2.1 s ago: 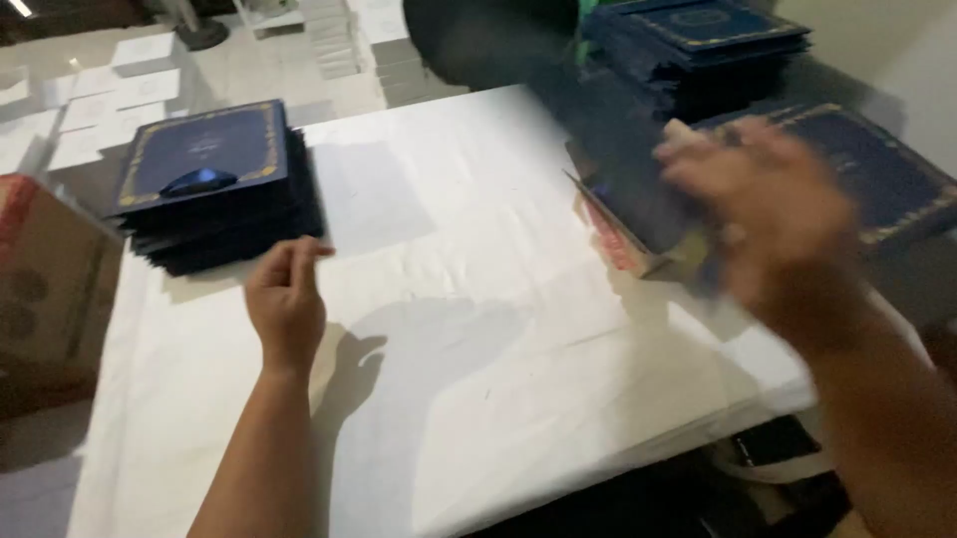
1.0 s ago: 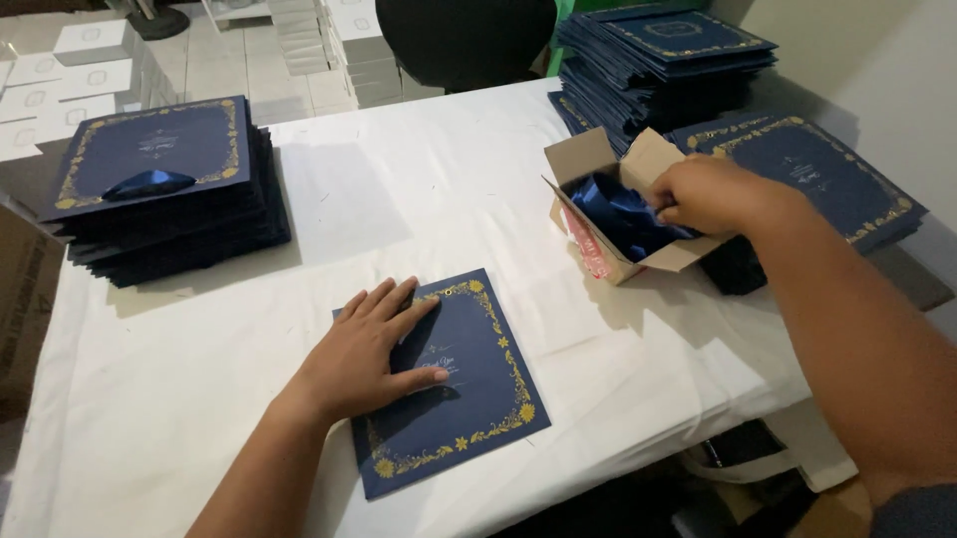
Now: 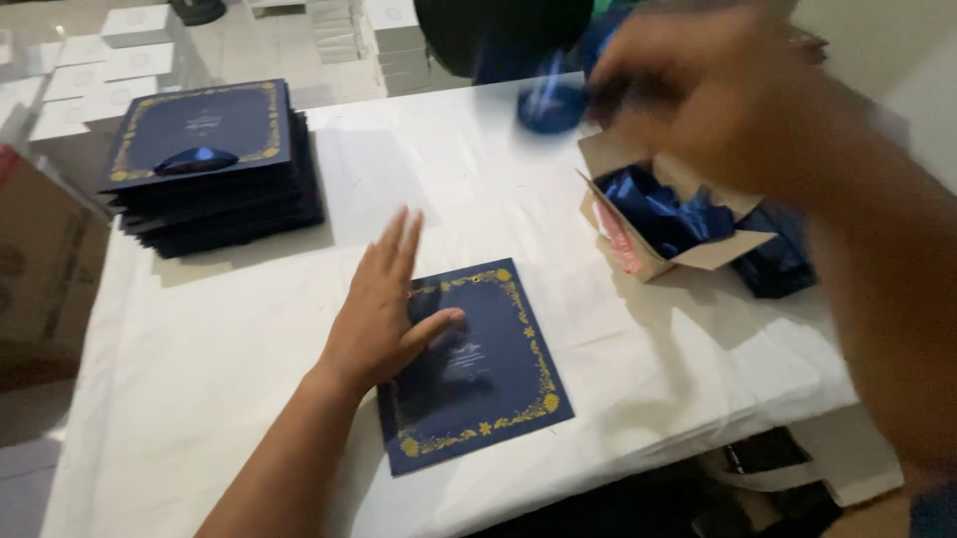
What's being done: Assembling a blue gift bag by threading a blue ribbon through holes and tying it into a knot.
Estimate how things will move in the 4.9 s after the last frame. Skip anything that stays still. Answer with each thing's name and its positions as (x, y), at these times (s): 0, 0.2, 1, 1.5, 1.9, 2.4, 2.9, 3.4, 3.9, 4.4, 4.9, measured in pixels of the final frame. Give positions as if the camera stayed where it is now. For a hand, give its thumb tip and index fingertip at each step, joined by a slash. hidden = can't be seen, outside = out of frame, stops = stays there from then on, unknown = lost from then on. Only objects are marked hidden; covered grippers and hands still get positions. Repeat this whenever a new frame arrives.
blue satin ribbon: (556, 99) (479, 305) (585, 334) (581, 330) (644, 338) (635, 321) (640, 321) (636, 321) (642, 325) (647, 327) (683, 327)
left hand: (465, 321)/(421, 220) (458, 347)/(433, 236) (458, 354)/(418, 365) (457, 321)/(434, 346) (468, 310)/(468, 313) (439, 273)/(440, 284) (436, 270)/(440, 256) (447, 282)/(439, 251) (447, 284)/(445, 264) (448, 286)/(449, 275) (445, 284)/(446, 278)
right hand: (577, 172)/(555, 158) (467, 301)/(469, 281) (712, 324)/(723, 346) (720, 322)/(762, 293) (442, 310)/(427, 266) (454, 291)/(452, 280) (462, 275)/(460, 280) stops

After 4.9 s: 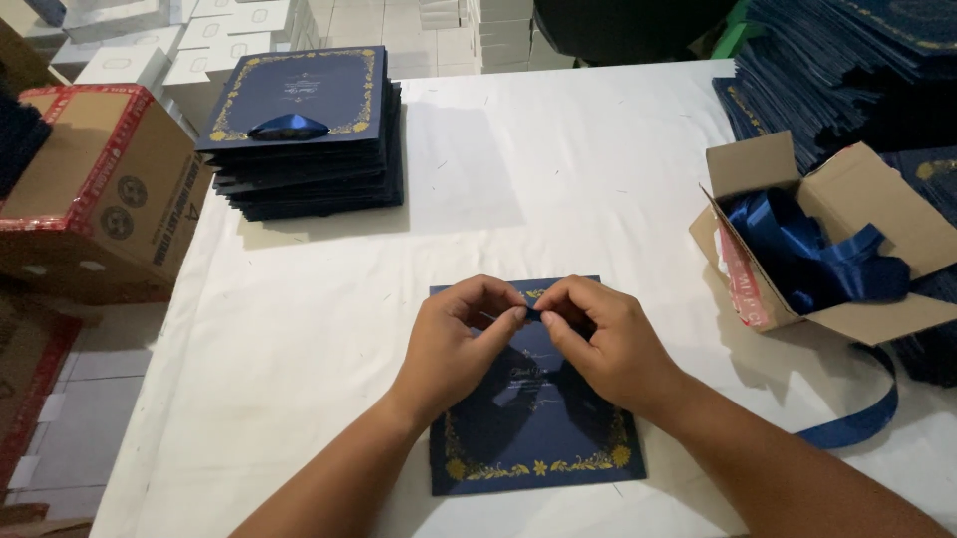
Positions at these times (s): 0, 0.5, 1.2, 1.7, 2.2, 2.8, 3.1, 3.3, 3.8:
navy gift bag with gold floral border: (532, 381) (532, 381) (532, 381) (532, 381) (532, 381) (532, 381) (533, 391) (534, 403) (526, 414)
left hand: (523, 311)/(526, 302) (522, 314)/(530, 305) (518, 325)/(532, 314) (520, 316)/(527, 302) (524, 321)/(532, 333) (511, 294)/(510, 266) (521, 314)/(516, 285) (517, 320)/(513, 294) (501, 328)/(498, 310)
right hand: (546, 311)/(537, 314) (549, 309)/(536, 308) (554, 301)/(536, 325) (544, 312)/(539, 319) (539, 321)/(537, 321) (549, 311)/(544, 307) (574, 281)/(574, 283) (566, 289)/(571, 295) (546, 312)/(547, 317)

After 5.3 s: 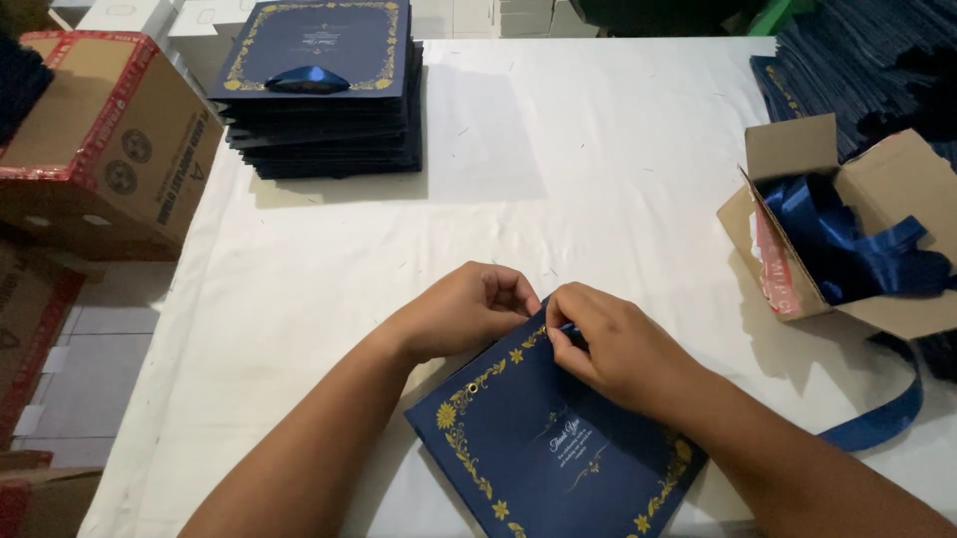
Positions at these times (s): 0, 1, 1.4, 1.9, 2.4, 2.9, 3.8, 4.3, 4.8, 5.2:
navy gift bag with gold floral border: (565, 438) (565, 435) (570, 442) (545, 430) (545, 432) (547, 434) (600, 384) (624, 400) stops
blue satin ribbon: (857, 433) (859, 435) (860, 435) (561, 322) (614, 348) (536, 218) (499, 226) (585, 301) (581, 282) (576, 299)
left hand: (539, 334)/(543, 329) (536, 335)/(544, 329) (533, 327)/(541, 318) (469, 251)/(472, 235) (536, 291)/(538, 274) (533, 269)/(544, 267) (393, 164)/(406, 155) (583, 298)/(589, 275) (542, 264)/(541, 229) (551, 279)/(553, 243)
right hand: (545, 327)/(557, 333) (553, 335)/(554, 335) (538, 350)/(548, 306) (546, 350)/(570, 302) (620, 349)/(623, 325) (565, 297)/(554, 279) (591, 304)/(606, 276) (544, 319)/(551, 243) (573, 284)/(571, 274) (578, 272)/(573, 280)

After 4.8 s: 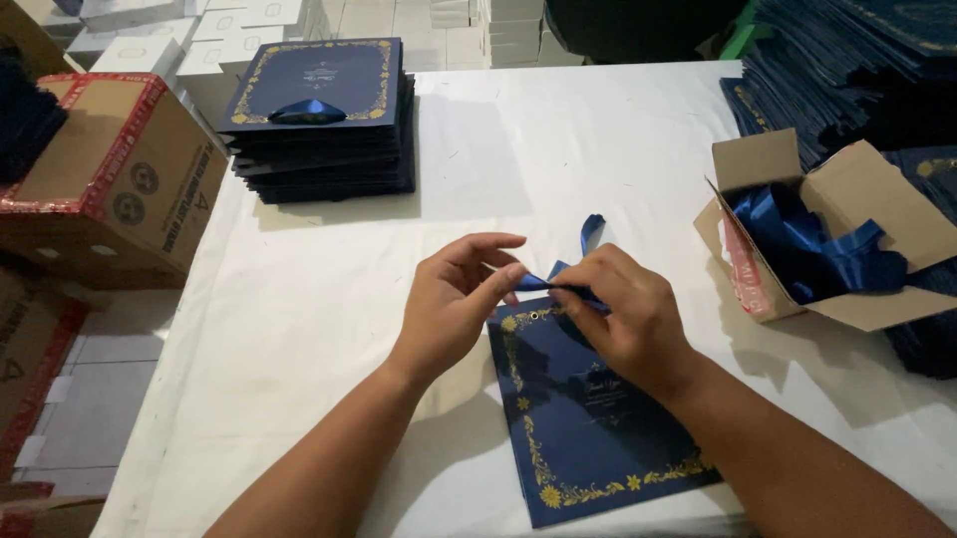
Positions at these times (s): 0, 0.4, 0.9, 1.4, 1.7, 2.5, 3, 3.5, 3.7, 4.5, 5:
blue satin ribbon: (561, 287) (556, 302) (549, 318) (549, 322) (552, 323) (556, 320) (555, 327) (574, 297) (569, 277) (568, 275) (560, 275)
left hand: (524, 271)/(523, 240) (533, 284)/(533, 252) (532, 285)/(537, 259) (531, 286)/(539, 272) (533, 289)/(541, 277) (523, 309)/(539, 304) (527, 307)/(541, 304) (534, 300)/(541, 307) (530, 298)/(538, 310) (521, 312)/(516, 306) (522, 306)/(530, 316)
right hand: (553, 288)/(551, 279) (557, 278)/(554, 285) (551, 290)/(546, 294) (554, 298)/(549, 294) (552, 299)/(548, 293) (549, 301)/(545, 301) (551, 307)/(546, 310) (548, 307)/(548, 306) (551, 301)/(546, 305) (547, 310)/(552, 314) (542, 319)/(556, 325)

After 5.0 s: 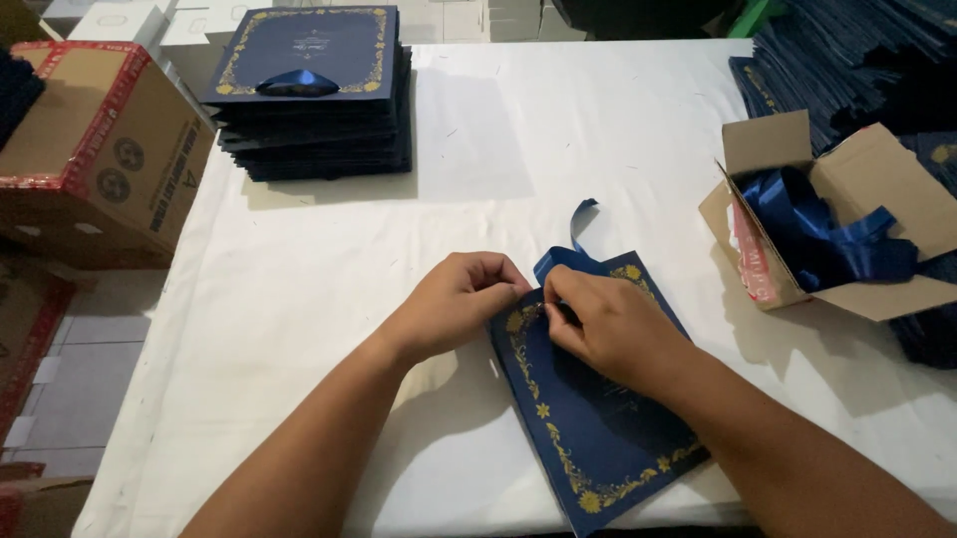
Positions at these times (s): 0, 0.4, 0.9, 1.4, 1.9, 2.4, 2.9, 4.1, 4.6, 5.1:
navy gift bag with gold floral border: (613, 384) (615, 384) (610, 379) (618, 401) (622, 397) (581, 419) (547, 437) (567, 428) stops
blue satin ribbon: (562, 259) (564, 259) (562, 256) (508, 297) (576, 297) (556, 328) (542, 339) (547, 330) stops
left hand: (523, 290)/(530, 301) (519, 297)/(539, 306) (530, 316)/(533, 310) (456, 240)/(455, 222) (516, 298)/(482, 319) (502, 282)/(489, 290) (502, 250)/(482, 265) (502, 234)/(487, 233) (501, 206)/(501, 198) (526, 214)/(525, 207)
right hand: (543, 304)/(557, 311) (542, 308)/(553, 315) (535, 320)/(541, 311) (520, 368)/(550, 314) (602, 256)/(617, 271) (571, 290)/(578, 296) (567, 274)/(582, 284) (554, 248)/(567, 238) (550, 237)/(561, 219) (554, 222)/(554, 216)

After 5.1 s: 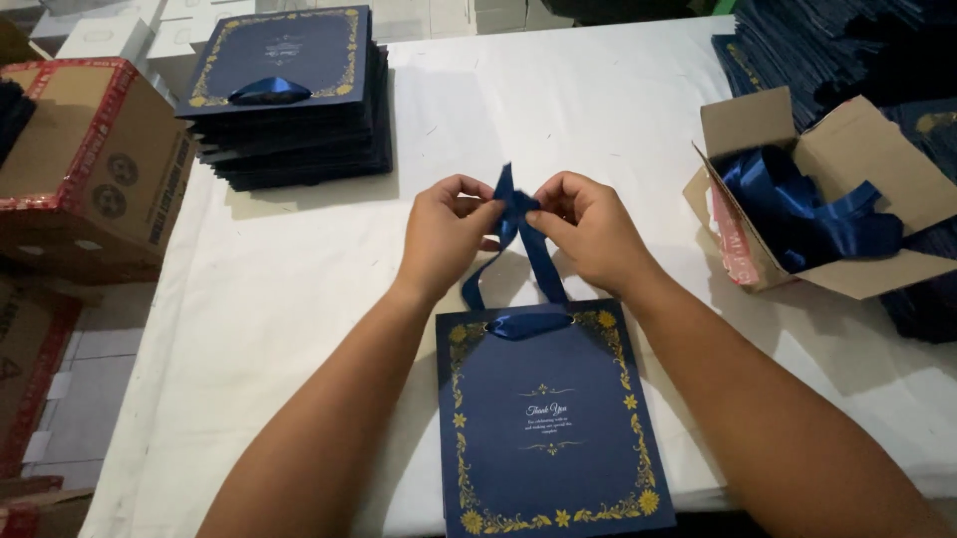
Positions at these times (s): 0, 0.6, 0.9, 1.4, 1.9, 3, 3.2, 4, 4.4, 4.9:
navy gift bag with gold floral border: (550, 415) (550, 415) (550, 415) (550, 415) (550, 415) (530, 386) (527, 384) (524, 341) (528, 319) (509, 332)
blue satin ribbon: (529, 321) (532, 316) (532, 318) (531, 320) (530, 320) (507, 292) (504, 290) (511, 237) (528, 209) (509, 223)
left hand: (500, 210)/(500, 203) (522, 208)/(528, 200) (509, 201)/(522, 190) (508, 220)/(517, 206) (514, 223)/(519, 220) (476, 172)/(489, 169) (473, 170)/(486, 168) (495, 178)/(500, 180) (507, 214)/(477, 148) (489, 226)/(476, 158)
right hand: (530, 216)/(529, 210) (530, 199)/(539, 200) (532, 195)/(548, 188) (512, 219)/(527, 206) (513, 221)/(528, 209) (506, 234)/(516, 231) (512, 235)/(504, 231) (510, 209)/(522, 216) (514, 201)/(524, 215) (500, 234)/(504, 242)

